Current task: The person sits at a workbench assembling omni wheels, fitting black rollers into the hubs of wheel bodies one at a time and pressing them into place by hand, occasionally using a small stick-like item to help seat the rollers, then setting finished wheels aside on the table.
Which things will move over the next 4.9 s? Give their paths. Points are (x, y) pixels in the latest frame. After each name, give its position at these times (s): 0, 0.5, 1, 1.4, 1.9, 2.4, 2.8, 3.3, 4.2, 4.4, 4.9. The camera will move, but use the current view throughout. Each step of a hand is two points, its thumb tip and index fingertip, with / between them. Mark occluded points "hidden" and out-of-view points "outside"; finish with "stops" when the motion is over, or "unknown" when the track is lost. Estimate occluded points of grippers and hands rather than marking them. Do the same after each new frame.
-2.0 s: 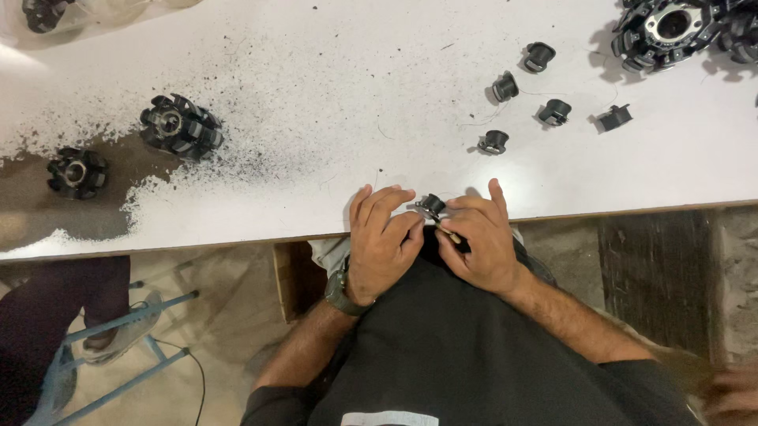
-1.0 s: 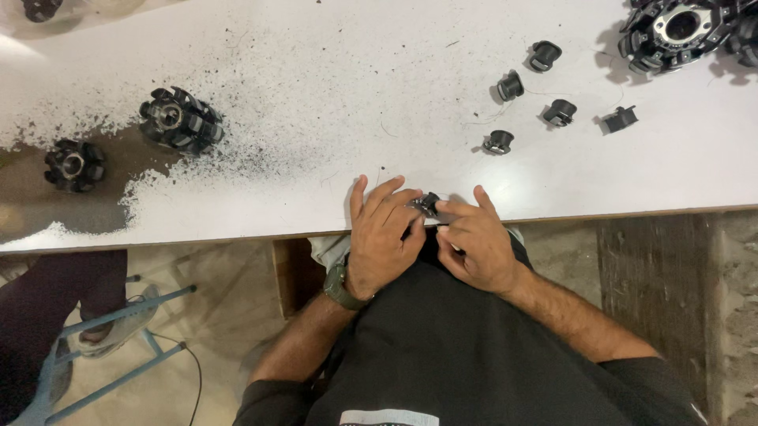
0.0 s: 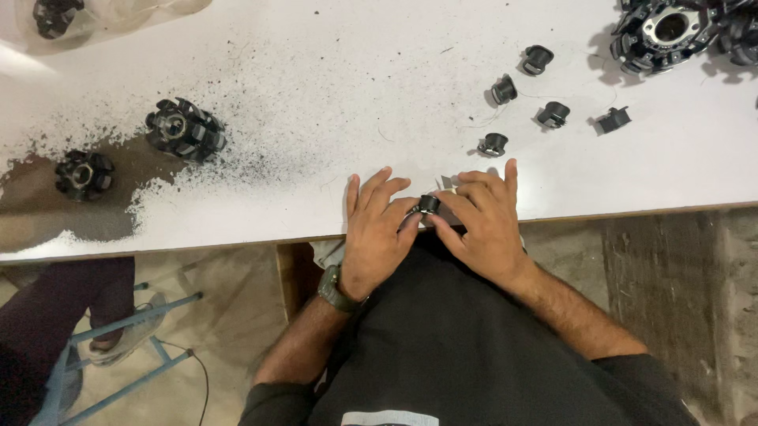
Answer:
small blade with taped handle: (448, 185) (450, 192) (448, 194) (447, 196) (447, 194) (452, 236) (445, 219) (605, 108) (583, 122) (458, 163) (457, 198)
small black roller piece: (428, 205) (429, 212) (428, 214) (428, 215) (428, 212) (434, 208) (444, 200) hidden hidden hidden hidden
black wheel body with metal hub: (178, 125) (178, 125) (178, 125) (178, 125) (178, 125) (178, 125) (178, 125) (178, 125) (178, 125) (178, 125) (231, 125)
black wheel body with metal hub: (203, 137) (203, 137) (203, 137) (203, 137) (203, 137) (203, 137) (203, 137) (203, 137) (203, 137) (203, 137) (250, 143)
left hand: (416, 217)/(415, 201) (410, 218)/(410, 215) (412, 219)/(413, 215) (420, 232)/(418, 226) (407, 222)/(406, 217) (418, 219)/(414, 218) (429, 221)/(426, 214) (561, 161)/(569, 73) (485, 167)/(503, 115) (380, 260)/(389, 222) (261, 139)/(212, 87)
right hand: (435, 220)/(438, 196) (434, 225)/(442, 206) (432, 230)/(440, 209) (432, 232)/(439, 210) (434, 229)/(441, 207) (440, 232)/(442, 224) (451, 222)/(448, 216) (607, 115)/(609, 111) (578, 130)/(584, 124) (456, 166)/(458, 158) (457, 202)/(457, 194)

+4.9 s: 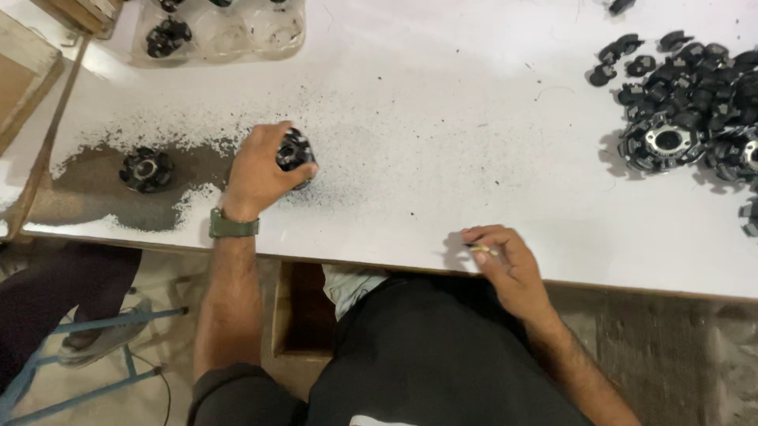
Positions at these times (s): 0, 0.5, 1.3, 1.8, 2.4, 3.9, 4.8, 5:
small blade with taped handle: (477, 247) (521, 240) (493, 244) (488, 244) (484, 256) (478, 253) (492, 245) (494, 245)
black wheel body with metal hub: (290, 150) (360, 194) (457, 243) (452, 241) (454, 241) (455, 240) (460, 242) (462, 241)
black wheel body with metal hub: (300, 169) (365, 204) (360, 187) stops
left hand: (314, 167)/(283, 118) (378, 227)/(370, 150) (471, 263)/(456, 228) (412, 257)/(410, 244) (457, 245)/(456, 235) (459, 242)/(453, 239) (457, 231)/(463, 217) (459, 232)/(463, 223)
right hand: (477, 251)/(478, 243) (519, 249)/(530, 237) (491, 251)/(505, 240) (480, 242)/(490, 234) (477, 254)/(484, 244) (471, 251)/(476, 241) (482, 242)/(489, 237) (483, 242)/(490, 236)

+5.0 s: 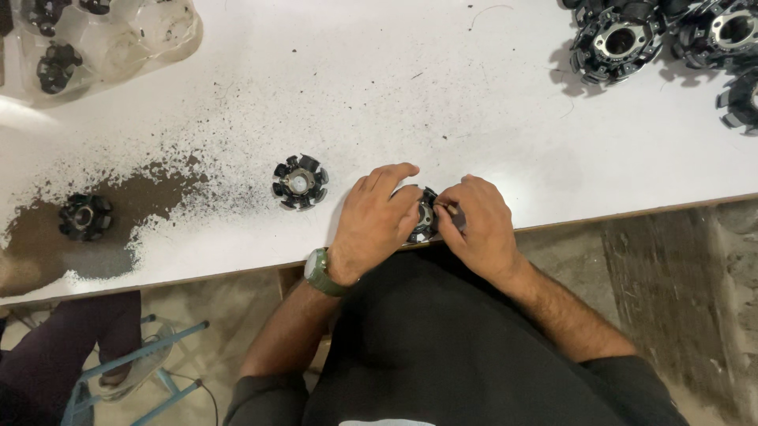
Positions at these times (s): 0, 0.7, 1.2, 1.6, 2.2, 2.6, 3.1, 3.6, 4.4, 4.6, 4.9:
small blade with taped handle: (450, 209) (442, 222) (440, 222) (440, 228) (485, 179) (479, 186) (416, 224) (415, 227) (412, 225) (408, 222) (417, 216)
black wheel body with metal hub: (416, 214) (419, 219) (419, 221) (419, 222) (471, 175) (490, 158) stops
black wheel body with metal hub: (300, 182) (300, 182) (300, 182) (300, 182) (300, 181) (375, 212) (385, 221) stops
left hand: (411, 205)/(413, 195) (407, 208)/(405, 197) (406, 214)/(403, 204) (405, 221)/(402, 213) (342, 190)/(278, 143) (406, 235)/(367, 175) (386, 219)/(382, 210) (386, 225)/(384, 215) (386, 219)/(381, 218) (384, 218)/(379, 217) (374, 216)/(362, 200)
right hand: (439, 208)/(443, 202) (432, 223)/(433, 212) (428, 222)/(429, 211) (428, 224)/(428, 216) (473, 180)/(476, 173) (474, 186)/(482, 178) (410, 225)/(408, 214) (408, 225)/(406, 213) (405, 225)/(402, 215) (407, 224)/(402, 215) (410, 216)/(412, 208)

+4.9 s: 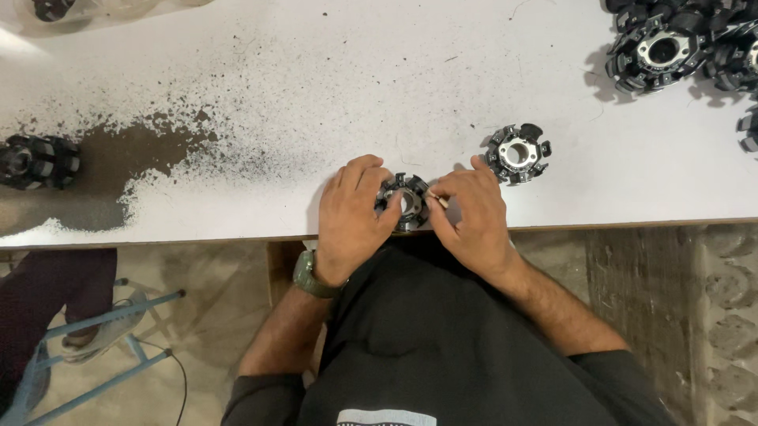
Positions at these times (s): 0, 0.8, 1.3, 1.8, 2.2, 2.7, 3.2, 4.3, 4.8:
small blade with taped handle: (439, 201) (439, 197) (431, 204) (429, 210) (443, 201) (422, 208) (458, 199) (504, 167) (507, 190)
black wheel body with metal hub: (404, 202) (408, 204) (409, 205) (411, 208) (412, 206) (410, 207) (448, 202) (546, 146) (546, 146)
black wheel body with metal hub: (20, 161) (20, 161) (20, 161) (20, 161) (20, 161) (20, 161) hidden (256, 113) (407, 195)
left hand: (394, 196)/(384, 178) (399, 204)/(398, 192) (396, 191)/(396, 185) (391, 200)/(389, 194) (392, 202)/(389, 196) (394, 202)/(390, 198) (354, 186)/(342, 179) (304, 155)/(214, 67) (422, 232)/(395, 145)
right hand: (431, 201)/(435, 192) (428, 197)/(432, 189) (421, 207)/(423, 195) (420, 211)/(421, 199) (431, 201)/(435, 194) (420, 207)/(419, 203) (443, 237)/(449, 209) (501, 195)/(495, 184) (500, 201)/(520, 179)

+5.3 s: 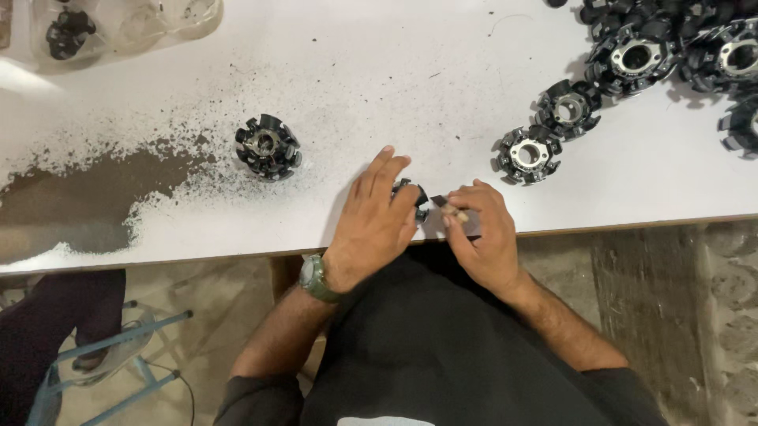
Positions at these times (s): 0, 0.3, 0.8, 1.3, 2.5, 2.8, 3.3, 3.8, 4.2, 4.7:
small blade with taped handle: (450, 209) (433, 215) (428, 217) (429, 216) (434, 209) (432, 220) (429, 225) (424, 211) (456, 198) (442, 190)
black wheel body with metal hub: (400, 205) (402, 210) (401, 210) (401, 209) (405, 213) (407, 214) (407, 217) (410, 209) (451, 143) (451, 143)
black wheel body with metal hub: (265, 143) (265, 143) (265, 143) (265, 143) (265, 143) (265, 143) (265, 143) (265, 143) (264, 141) (385, 207)
left hand: (414, 210)/(414, 193) (405, 211)/(400, 201) (404, 217)/(404, 207) (405, 211)/(399, 208) (398, 214)/(400, 200) (394, 204)/(392, 196) (389, 213)/(386, 206) (391, 219)/(389, 211) (300, 151)/(235, 101) (408, 227)/(384, 176)
right hand: (448, 217)/(455, 200) (426, 217)/(429, 204) (423, 218)/(422, 205) (422, 218)/(424, 207) (426, 209)/(429, 201) (422, 220)/(424, 208) (419, 221)/(421, 211) (420, 203)/(418, 193) (449, 200)/(453, 193) (444, 201)/(447, 192)

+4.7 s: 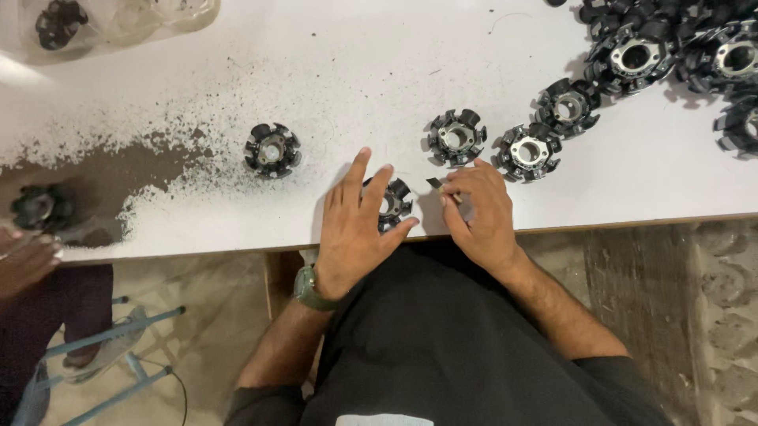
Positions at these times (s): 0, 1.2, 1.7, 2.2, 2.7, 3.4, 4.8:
small blade with taped handle: (442, 187) (412, 206) (408, 210) (420, 200) (416, 202) (413, 212) (412, 210)
left hand: (408, 223)/(384, 172) (387, 203)/(382, 203) (386, 203)/(381, 205) (383, 206)/(369, 198) (379, 203)/(373, 183) (377, 199)/(375, 187) (376, 206)/(373, 198)
right hand: (444, 198)/(447, 189) (407, 210)/(407, 198) (404, 211)/(401, 197) (412, 200)/(415, 193) (409, 203)/(412, 195) (404, 212)/(404, 201) (409, 213)/(411, 202)

